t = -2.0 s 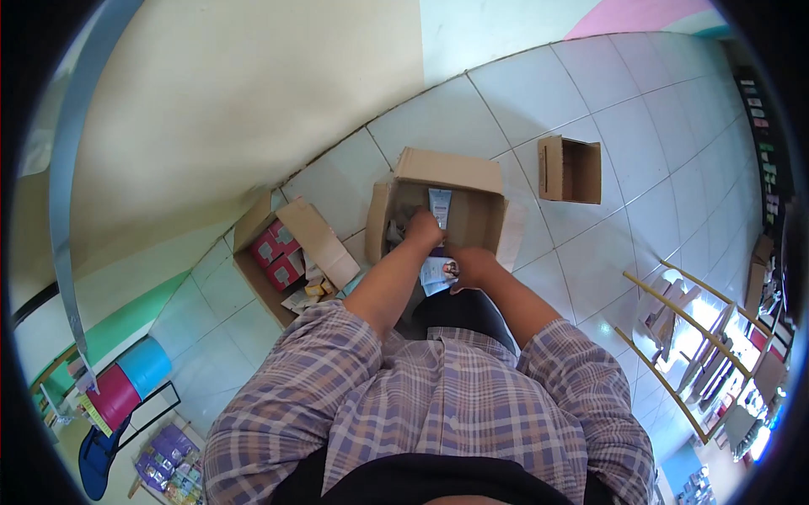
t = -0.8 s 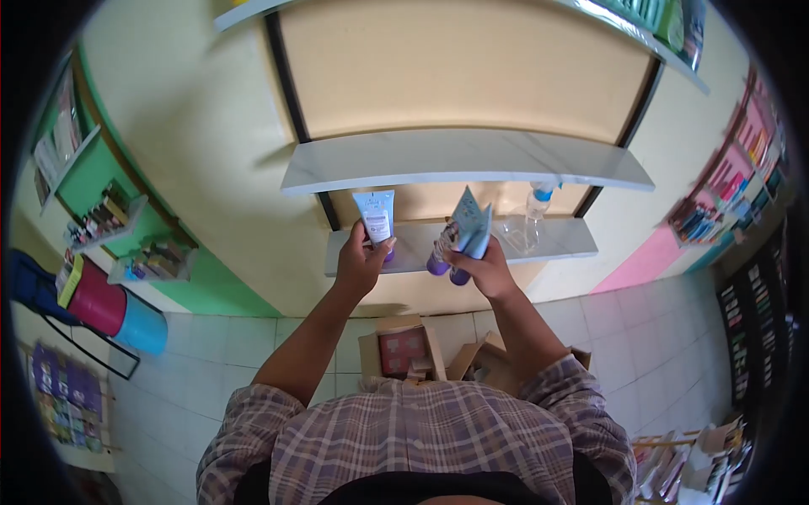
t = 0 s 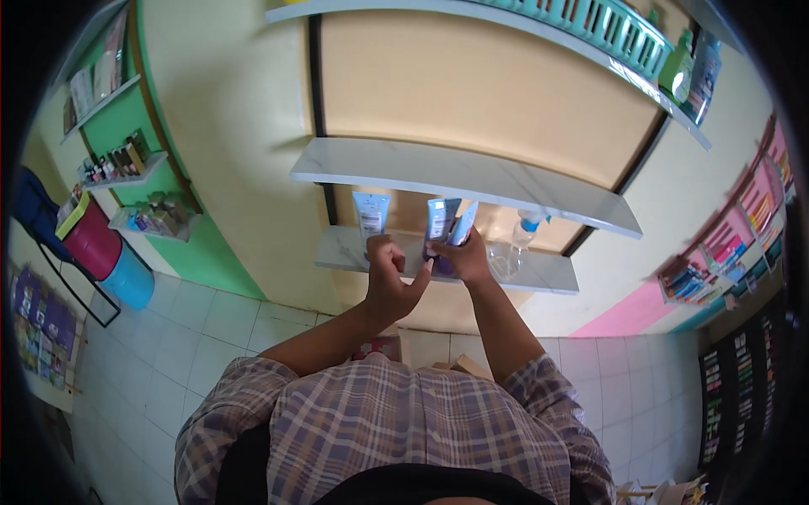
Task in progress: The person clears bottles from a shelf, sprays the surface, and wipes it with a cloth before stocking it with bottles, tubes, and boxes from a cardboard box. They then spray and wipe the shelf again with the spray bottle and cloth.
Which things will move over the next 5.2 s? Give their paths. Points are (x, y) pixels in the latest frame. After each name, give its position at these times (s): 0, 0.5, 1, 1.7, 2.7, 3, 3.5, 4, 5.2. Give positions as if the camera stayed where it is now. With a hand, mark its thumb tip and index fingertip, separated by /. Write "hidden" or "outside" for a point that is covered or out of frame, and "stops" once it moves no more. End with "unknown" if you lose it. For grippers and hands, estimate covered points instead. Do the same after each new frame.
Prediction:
blue and purple lotion tube: (372, 218) (371, 222) (363, 219) (377, 244) (317, 99) (316, 99) (313, 98) (310, 99) (303, 98)
blue and purple lotion tube: (461, 230) (456, 236) (471, 234) (473, 234) (471, 234) (472, 235) (474, 234) (476, 240) (373, 104)
left hand: (426, 266)/(403, 251) (388, 249)/(357, 224) (375, 246)/(358, 220) (374, 274)/(373, 248) (331, 138)/(326, 120) (332, 143)/(325, 123) (326, 143)/(325, 125) stops
right hand: (431, 245)/(443, 229) (435, 256)/(443, 231) (458, 259)/(474, 239) (459, 265)/(473, 247) (454, 276)/(477, 244) (457, 269)/(482, 237) (458, 262)/(474, 248) (461, 267)/(472, 255) (353, 156)/(379, 130)

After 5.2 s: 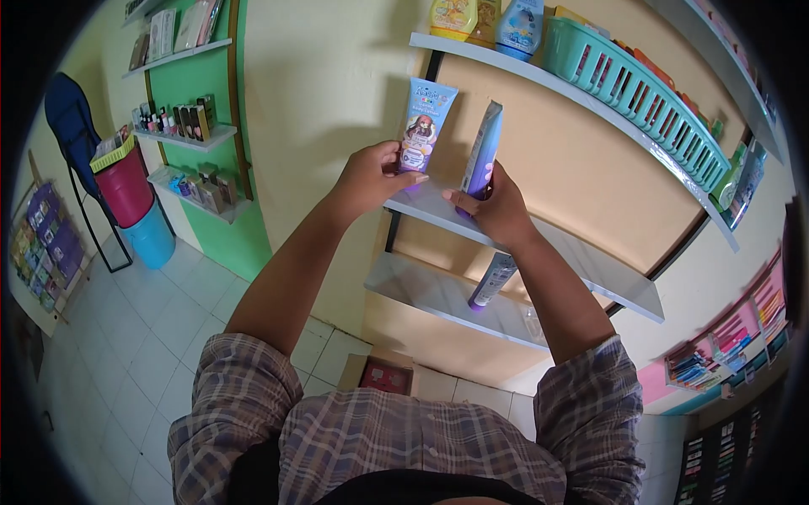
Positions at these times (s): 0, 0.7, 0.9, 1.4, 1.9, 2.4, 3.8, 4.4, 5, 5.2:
blue and purple lotion tube: (482, 158) (473, 155) (453, 150) (445, 144) (450, 147) (443, 142) stops
blue and purple lotion tube: (493, 280) (493, 280) (493, 280) (493, 280) (493, 280) (493, 280) (562, 229) (490, 155) (477, 147) (478, 146)
left hand: (417, 179)/(416, 159) (412, 175)/(413, 159) (416, 170)/(416, 157) (414, 169)/(409, 152) (411, 169)/(407, 150) (409, 168)/(409, 152) (449, 313)/(438, 308) (450, 336)/(440, 334) (421, 223)/(396, 207) (441, 197)/(411, 167)
right hand: (446, 199)/(471, 180) (451, 213)/(456, 181) (434, 210)/(443, 178) (421, 205)/(442, 176) (425, 204)/(445, 179) (419, 201)/(443, 172) (518, 278)/(532, 220) (484, 188)/(479, 160) (463, 182)/(464, 156) (461, 182)/(464, 156)

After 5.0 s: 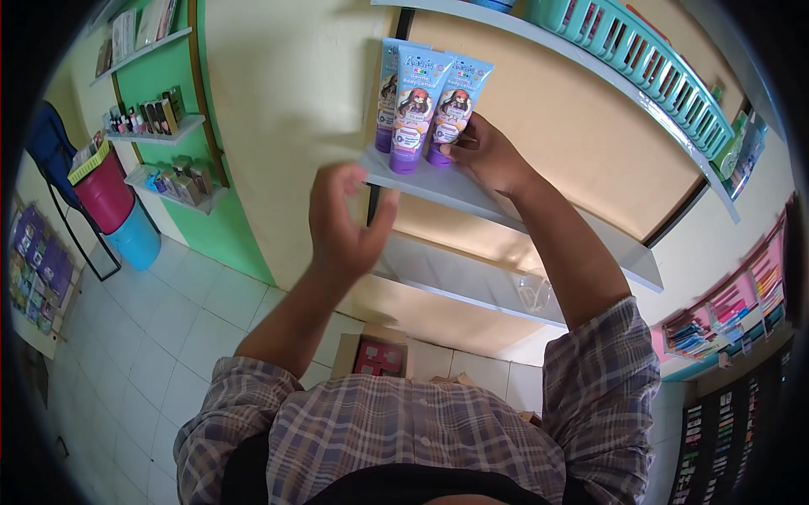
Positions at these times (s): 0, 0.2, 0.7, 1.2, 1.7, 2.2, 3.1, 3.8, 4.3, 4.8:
left hand: (395, 195)/(366, 179) (417, 164)/(382, 135) (416, 166)/(389, 146) (420, 170)/(392, 150) (332, 275)/(309, 261) (373, 286)/(360, 261) (391, 307)/(381, 281) (362, 393)/(368, 389) (365, 391)/(368, 391) (391, 361)/(391, 363)
right hand: (441, 148)/(441, 120) (439, 148)/(442, 120) (438, 158)/(441, 125) (453, 162)/(457, 132) (565, 388)/(562, 376) (556, 384)/(559, 386) (423, 427)/(431, 424) (392, 407)/(387, 400) (387, 412)/(389, 395) (389, 388)/(392, 379)

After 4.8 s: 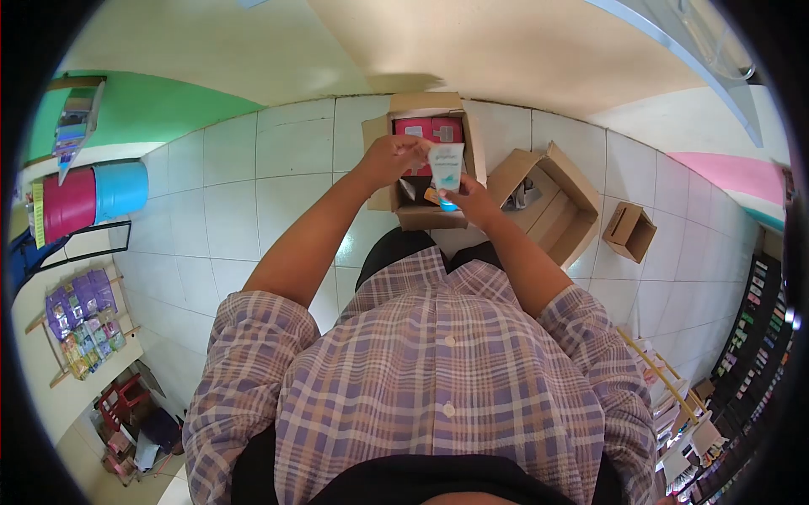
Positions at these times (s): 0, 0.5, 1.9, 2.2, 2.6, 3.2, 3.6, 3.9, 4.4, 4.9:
white and teal facial foam tube: (446, 174) (494, 191) hidden hidden hidden hidden hidden hidden hidden hidden
left hand: (428, 154)/(429, 156) (401, 197)/(400, 196) unknown
right hand: (437, 196)/(440, 176) (483, 206)/(478, 199) unknown

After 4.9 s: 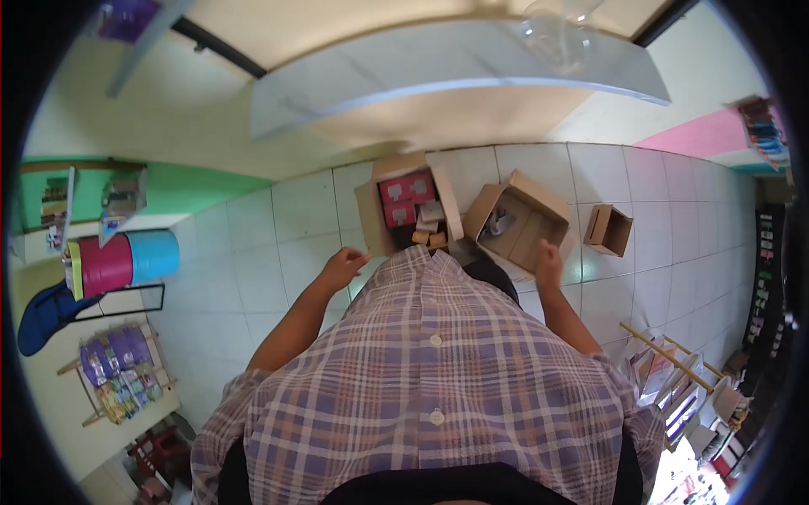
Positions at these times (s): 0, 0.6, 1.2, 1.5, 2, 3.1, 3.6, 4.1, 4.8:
white, blue and orange carton: (421, 237) (421, 237) (425, 255) (401, 243) (405, 224) (456, 378) (512, 360) hidden hidden
white, blue and orange carton: (437, 240) (428, 245) (435, 258) hidden hidden (517, 245) hidden hidden hidden
left hand: (369, 256)/(362, 257) (405, 267)/(400, 258) (419, 259)/(420, 254) (387, 240)/(384, 228) (365, 211)/(374, 202) (453, 368)/(498, 271) unknown
right hand: (540, 240)/(539, 247) (433, 260)/(432, 255) (440, 261)/(442, 258) (433, 259)/(431, 255) (415, 257)/(413, 247) (513, 234)/(481, 203) unknown

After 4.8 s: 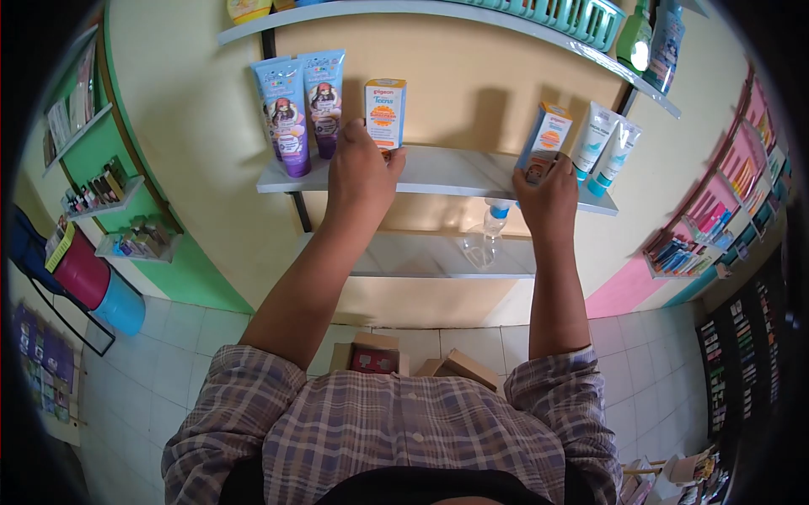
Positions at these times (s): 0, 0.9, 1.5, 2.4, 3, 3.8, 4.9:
white, blue and orange carton: (384, 119) (382, 115) (367, 121) stops
pair of small pink boxes: hidden hidden hidden (394, 389) (399, 385) (453, 273) (431, 158)
cardboard box with red packages: (372, 356) (372, 356) (372, 356) (385, 374) (387, 374) (371, 357) (371, 357)
left hand: (401, 151)/(365, 130) (395, 154)/(353, 137) (374, 287)/(352, 267) (376, 418)/(374, 411) (381, 406)/(382, 406) (427, 298)/(424, 260) (408, 191)/(391, 163)
right hand: (521, 172)/(556, 157) (525, 172)/(558, 164) (520, 267)/(537, 257) (395, 392)/(398, 386) (406, 388)/(407, 374) (465, 289)/(467, 254) (434, 171)/(441, 133)

